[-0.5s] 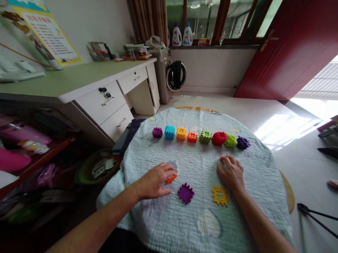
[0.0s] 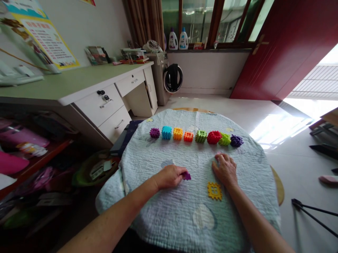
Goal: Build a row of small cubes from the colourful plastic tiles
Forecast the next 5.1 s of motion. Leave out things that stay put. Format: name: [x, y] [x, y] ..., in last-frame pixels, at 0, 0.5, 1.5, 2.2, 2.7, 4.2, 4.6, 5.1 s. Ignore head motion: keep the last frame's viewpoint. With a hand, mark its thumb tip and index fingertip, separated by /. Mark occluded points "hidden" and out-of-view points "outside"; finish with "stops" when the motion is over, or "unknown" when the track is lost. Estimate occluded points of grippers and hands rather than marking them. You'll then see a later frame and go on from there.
purple plastic tile: [186, 176] [180, 160] [153, 135] [152, 141] [150, 145] [155, 131] hidden hidden
orange plastic tile: [168, 175] [168, 175] [168, 175] [168, 175] [168, 175] [168, 175] [168, 175] [173, 168]
left hand: [183, 179]/[188, 181] [181, 167]/[181, 154] [153, 134]/[155, 131] [155, 144]/[150, 141] [150, 149]/[145, 142] [153, 136]/[158, 130] [160, 152]/[166, 147] [170, 173]/[171, 173]

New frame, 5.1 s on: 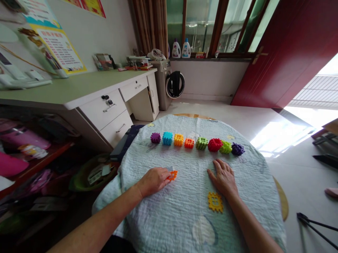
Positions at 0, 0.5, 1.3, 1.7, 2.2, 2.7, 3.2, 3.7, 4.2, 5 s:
orange plastic tile: [173, 176] [174, 169] [190, 144] [193, 140] hidden hidden hidden hidden hidden hidden
yellow plastic tile: [215, 202] [215, 202] [215, 202] [215, 202] [215, 202] [216, 201] [212, 193] [187, 185] [185, 169] [180, 136]
left hand: [170, 181]/[171, 181] [171, 169]/[172, 160] [188, 153]/[189, 145] [189, 144]/[192, 138] [188, 145]/[190, 139] [213, 204]/[209, 190] [210, 199]/[205, 200] [185, 190]/[184, 174] [185, 176]/[185, 165] [178, 140]/[180, 134]

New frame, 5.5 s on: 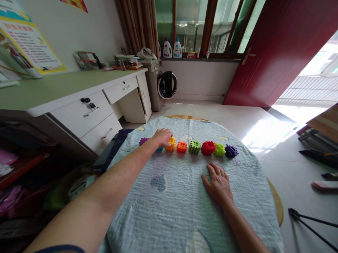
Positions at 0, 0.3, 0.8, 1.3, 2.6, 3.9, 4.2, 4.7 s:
stack of blue tiles: [160, 149] [160, 149] [160, 149] [160, 149] [157, 143] [176, 167] [180, 169] [187, 167]
left hand: [170, 146]/[171, 138] [173, 147]/[175, 138] [153, 174]/[154, 171] [153, 170]/[152, 170] [161, 151]/[152, 143] [170, 173]/[171, 158] [170, 178]/[172, 162] [181, 167]/[180, 158]
right hand: [204, 175]/[207, 166] [204, 175]/[207, 167] [204, 175]/[207, 166] [204, 175]/[206, 166] [205, 177]/[207, 169] [195, 187]/[199, 168] [193, 187]/[193, 176] [190, 180]/[192, 163]

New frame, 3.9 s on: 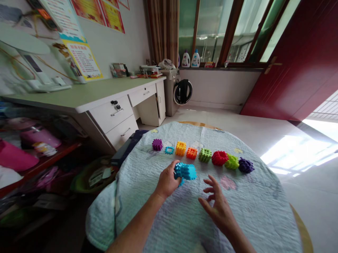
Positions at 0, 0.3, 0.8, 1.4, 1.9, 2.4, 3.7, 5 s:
stack of blue tiles: [185, 171] [189, 174] [196, 173] [184, 181] stops
stack of yellow tiles: [181, 148] [181, 148] [181, 148] [181, 148] [184, 152] [187, 164] [177, 173] [177, 173]
stack of purple tiles: [157, 145] [157, 145] [157, 145] [157, 145] [157, 145] [157, 145] [158, 144] [179, 193]
left hand: [178, 178]/[180, 163] [178, 183]/[180, 167] [189, 174]/[189, 164] [183, 162]/[182, 152] [181, 160]/[188, 145] [189, 174]/[189, 154] [165, 155]/[164, 149] [172, 188]/[166, 177]
right hand: [202, 197]/[208, 177] [200, 196]/[201, 185] [198, 189]/[201, 171] [203, 198]/[199, 185] [203, 200]/[197, 192] [202, 200]/[199, 185] [206, 200]/[200, 189] [200, 206]/[194, 191]

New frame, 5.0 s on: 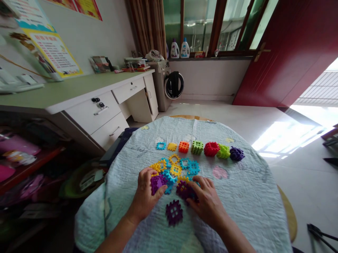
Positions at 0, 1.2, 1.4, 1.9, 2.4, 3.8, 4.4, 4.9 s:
stack of purple tiles: [169, 188] [182, 208] [182, 208] [182, 208] [182, 208] [182, 208] hidden hidden
stack of green tiles: [197, 148] [200, 148] [198, 158] [179, 179] [175, 180] hidden hidden hidden
stack of red tiles: [211, 149] [211, 149] [211, 149] [211, 149] [194, 148] [175, 163] hidden hidden
stack of lime green tiles: [223, 152] [223, 152] [223, 152] [223, 151] [192, 162] [203, 175] hidden hidden
stack of dark violet tiles: [237, 154] [237, 154] [237, 154] [233, 155] [206, 178] [214, 176] hidden hidden
heap of mixed colourful tiles: hidden hidden hidden hidden hidden [182, 181] [182, 183] [184, 167]
left hand: [162, 184]/[157, 174] [202, 157]/[202, 147] [195, 165]/[200, 157] [170, 186]/[175, 170] [196, 149]/[193, 147] [169, 192]/[161, 168] [183, 204]/[172, 169] [169, 163]/[164, 149]
right hand: [192, 198]/[185, 184] [213, 177]/[212, 166] [226, 168]/[229, 162] [225, 144]/[224, 148] [198, 186]/[194, 180] [211, 201]/[213, 170] [186, 189]/[197, 163] [210, 170]/[202, 158]

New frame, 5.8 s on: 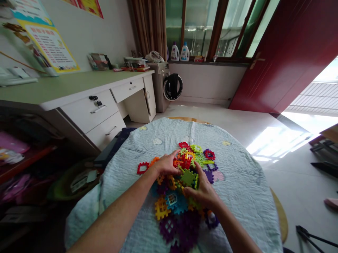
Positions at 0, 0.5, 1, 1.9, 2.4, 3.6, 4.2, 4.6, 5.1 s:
heap of mixed colourful tiles: [183, 183] [183, 187] [181, 185] [180, 191] [181, 191] [177, 172] [174, 171] [171, 167] [169, 173]
left hand: [181, 175]/[180, 152] [182, 167]/[180, 155] outside/[186, 213] [167, 196]/[169, 172] [169, 195]/[164, 168] [170, 176]/[159, 153] [173, 249]/[177, 227] [167, 195]/[165, 197] [163, 197]/[148, 167]
right hand: [186, 187]/[195, 161] [195, 177]/[195, 166] [188, 152]/[195, 144] [170, 179]/[168, 168] [197, 185]/[195, 163] [195, 158]/[192, 152] [197, 216]/[190, 192] [173, 187]/[170, 187] [175, 144]/[181, 139]

